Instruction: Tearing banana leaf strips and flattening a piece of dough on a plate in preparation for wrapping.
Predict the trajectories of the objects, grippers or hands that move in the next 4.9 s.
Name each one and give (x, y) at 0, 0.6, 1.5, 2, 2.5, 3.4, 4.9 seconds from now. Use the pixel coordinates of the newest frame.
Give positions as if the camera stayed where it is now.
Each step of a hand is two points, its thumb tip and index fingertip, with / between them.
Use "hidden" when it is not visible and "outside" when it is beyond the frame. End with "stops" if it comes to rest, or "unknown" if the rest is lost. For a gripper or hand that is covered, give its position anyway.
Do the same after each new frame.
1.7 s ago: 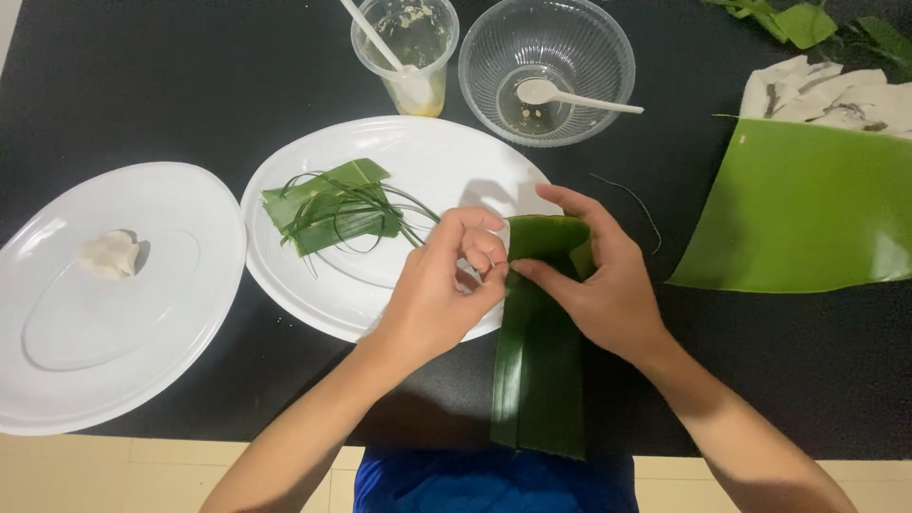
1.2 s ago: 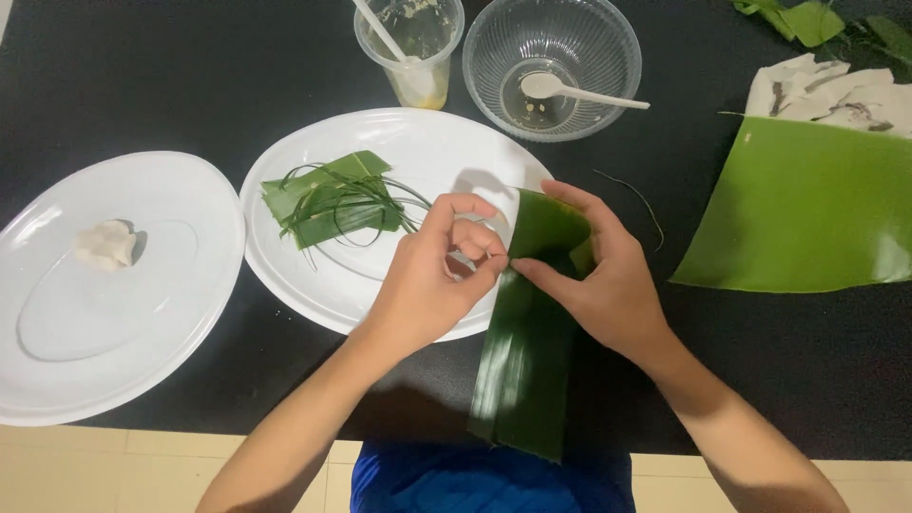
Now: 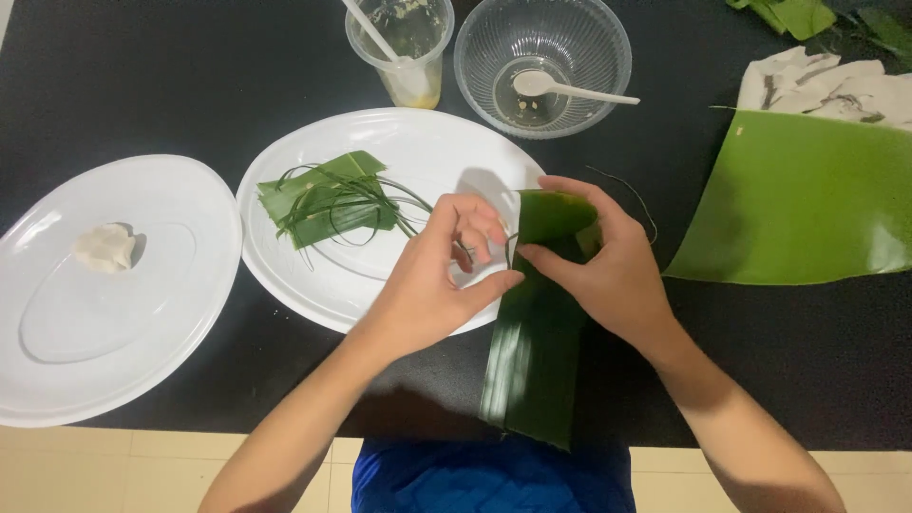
long dark green banana leaf piece: (540, 319) (533, 337) (549, 328) (560, 279) (581, 269) (728, 327) (747, 319)
thin banana leaf strip: hidden hidden (537, 324) (523, 372) (441, 429) (282, 507) hidden
left hand: (512, 277)/(494, 226) (524, 313)/(515, 254) (545, 364)/(538, 362) (512, 426)/(523, 426) outside (301, 305)/(278, 335) (328, 237)/(306, 167)
right hand: (527, 259)/(543, 182) (531, 260)/(543, 178) (537, 262)/(541, 180) (549, 227)/(564, 166) (604, 190)/(619, 143) (797, 249)/(883, 216) (428, 233)/(413, 203)

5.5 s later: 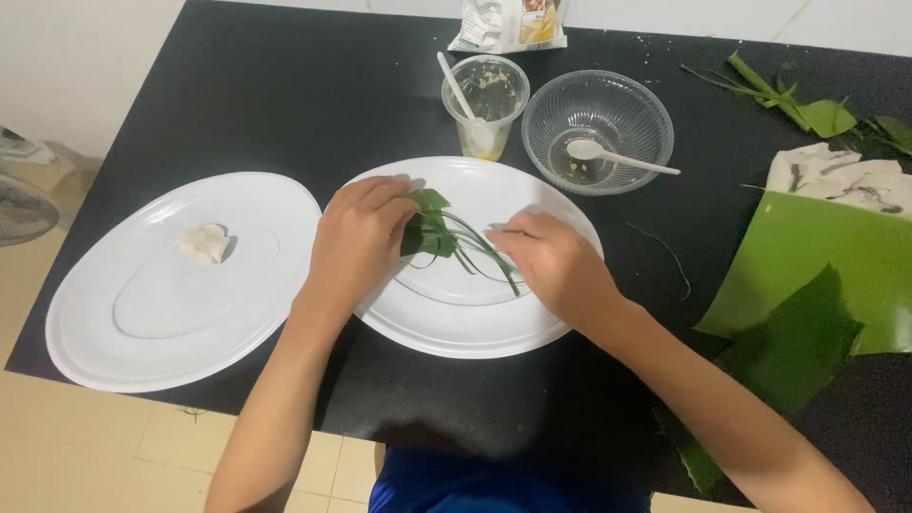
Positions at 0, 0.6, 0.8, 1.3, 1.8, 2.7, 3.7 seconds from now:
long dark green banana leaf piece: (781, 359) (781, 359) (781, 359) (781, 359) (781, 359) (754, 373) (819, 283)
pile of banana leaf strips and scraps: (428, 228) (425, 227) (428, 226) (435, 213) (432, 206) stops
left hand: (410, 215)/(416, 210) (432, 268)/(418, 177) (422, 251)/(418, 186) (425, 231)/(428, 180) (418, 224)/(425, 170) (402, 193)/(396, 165) (392, 191)/(382, 166)
right hand: (495, 242)/(489, 240) (484, 256)/(478, 231) (488, 243)/(480, 226) (495, 223)/(491, 209) (490, 330)/(475, 295) (782, 363)/(869, 360) (874, 297)/outside

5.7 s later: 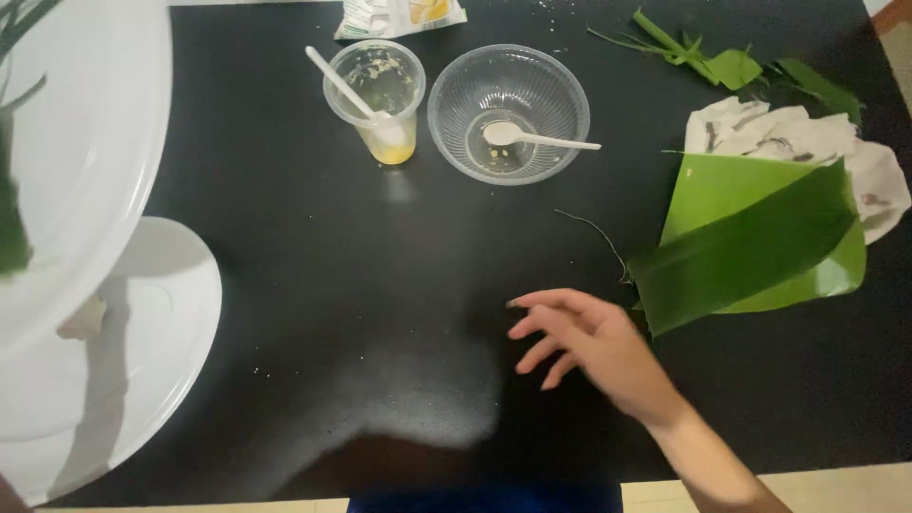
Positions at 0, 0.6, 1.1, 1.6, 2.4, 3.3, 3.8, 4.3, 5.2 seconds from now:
pile of banana leaf strips and scraps: hidden hidden (102, 185) (175, 213) stops
white oval plate: hidden hidden (141, 152) (206, 175) stops
white oval plate: (93, 363) (87, 359) (345, 375) (438, 378) (461, 382) (467, 365) stops
piece of white dough: (83, 319) (83, 319) (351, 323) (445, 323) (490, 278) (535, 293) (504, 330) (505, 320) (476, 299)
right hand: (528, 315)/(511, 308) (220, 320)/(238, 333) (486, 336)/(495, 365) (564, 371)/(582, 346) (501, 249)/(467, 274) (556, 227)/(523, 311) (596, 240)/(442, 275) (509, 338)/(474, 335) (486, 336)/(465, 299)

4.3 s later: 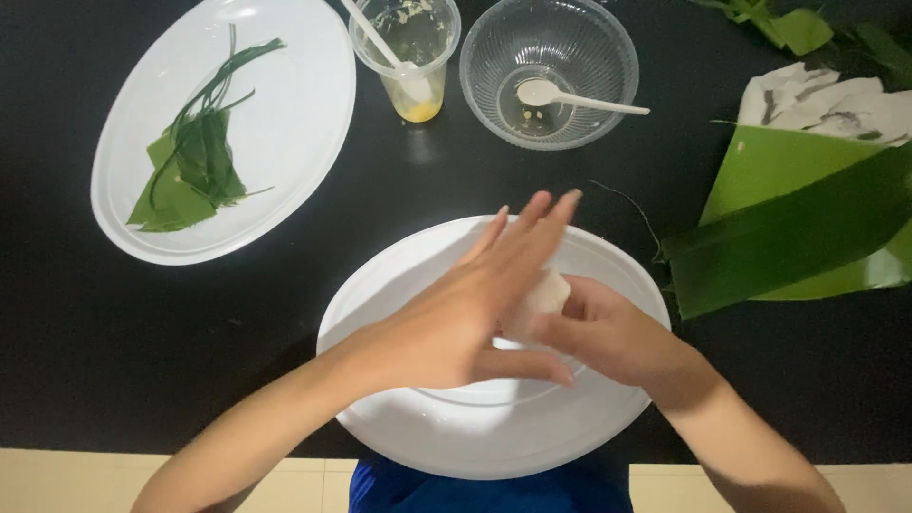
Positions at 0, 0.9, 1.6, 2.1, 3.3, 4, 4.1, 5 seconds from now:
white oval plate: (493, 346) (493, 346) (493, 346) (495, 355) (494, 349) (498, 341) (496, 343) (503, 326)
piece of white dough: (539, 302) (508, 277) (501, 343) (513, 382) (528, 333) (499, 295) (497, 294) (506, 300)
left hand: (574, 362)/(576, 207) (503, 273)/(516, 240) (476, 335)/(478, 306) (589, 333)/(533, 380) (517, 348)/(536, 314) (488, 342)/(536, 314) (495, 341)/(533, 319) unknown
right hand: (541, 321)/(500, 313) (515, 316)/(493, 275) (557, 279)/(540, 269) (563, 242)/(564, 225) (568, 236)/(565, 229) (576, 233)/(570, 226) (576, 232)/(570, 224) (595, 218)/(588, 213)

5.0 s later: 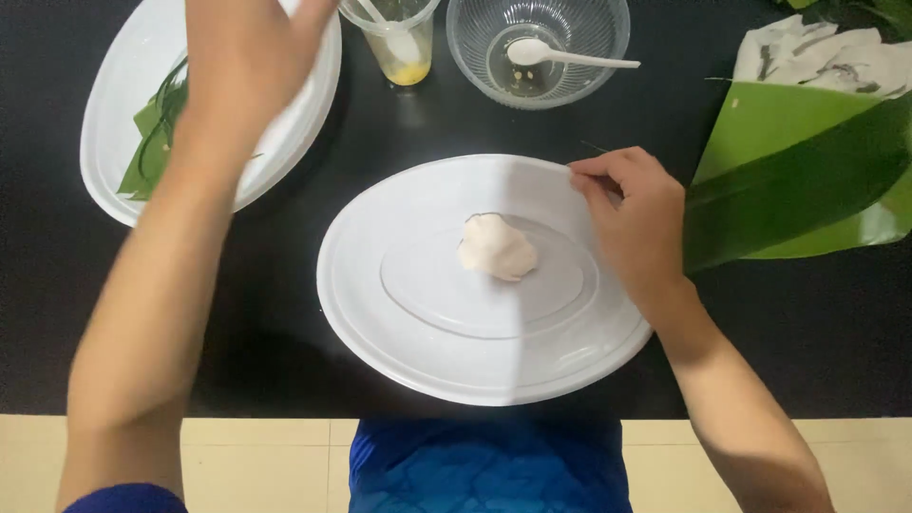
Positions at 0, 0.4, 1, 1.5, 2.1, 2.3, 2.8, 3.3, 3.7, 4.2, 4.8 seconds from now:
white plastic spoon: (388, 29) outside (389, 45) (449, 231) (442, 219) (436, 214) (434, 208) (465, 244) (461, 220) (480, 242) (486, 245)
right hand: (580, 170)/(574, 166) (570, 179)/(563, 173) (567, 179)/(563, 167) (520, 234)/(515, 209) (525, 243)/(514, 223) (526, 259)/(520, 225) (512, 272)/(509, 228) (551, 216)/(546, 193) (545, 224)/(538, 195) (569, 209)/(568, 190) (567, 203)/(570, 186)

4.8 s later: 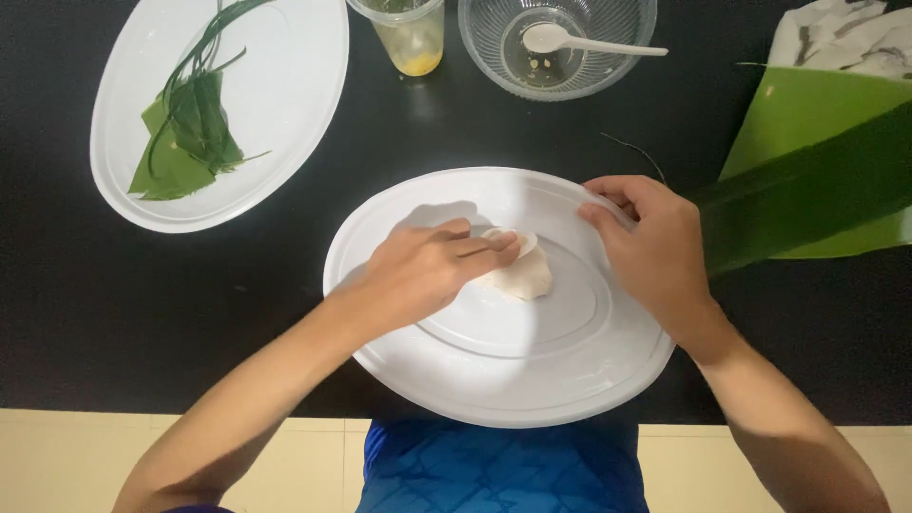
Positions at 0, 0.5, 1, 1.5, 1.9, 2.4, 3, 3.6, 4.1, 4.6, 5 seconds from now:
white oval plate: (500, 298) (505, 305) (507, 307) (509, 310) (511, 310) (511, 309) (509, 314) (508, 317) (507, 316) (506, 315) (507, 330)
piece of white dough: (517, 268) (527, 276) (528, 279) (531, 277) (529, 277) (524, 273) (524, 282) (521, 279) (520, 286) (521, 287) (520, 301)
white plastic spoon: (502, 245) (515, 250) (525, 260) (538, 270) (542, 277) (548, 298) (545, 284) (544, 304) (541, 318) (523, 296) (519, 320)
left hand: (479, 266)/(509, 259) (497, 272)/(523, 262) (505, 279)/(534, 273) (517, 290)/(546, 286) (515, 282)/(548, 288) (517, 305)/(554, 306) (512, 291)/(546, 298) (512, 309)/(541, 311) (507, 323)/(537, 325) (487, 311)/(525, 304) (486, 334)/(507, 334)
right hand: (588, 204)/(590, 185) (589, 206)/(591, 191) (587, 210)/(590, 193) (586, 212)/(590, 193) (588, 211)/(591, 194) (581, 206)/(584, 192) (579, 211)/(582, 197) (577, 213)/(578, 199) (578, 210)/(577, 196) (576, 209)/(576, 195) (565, 216)/(571, 203)

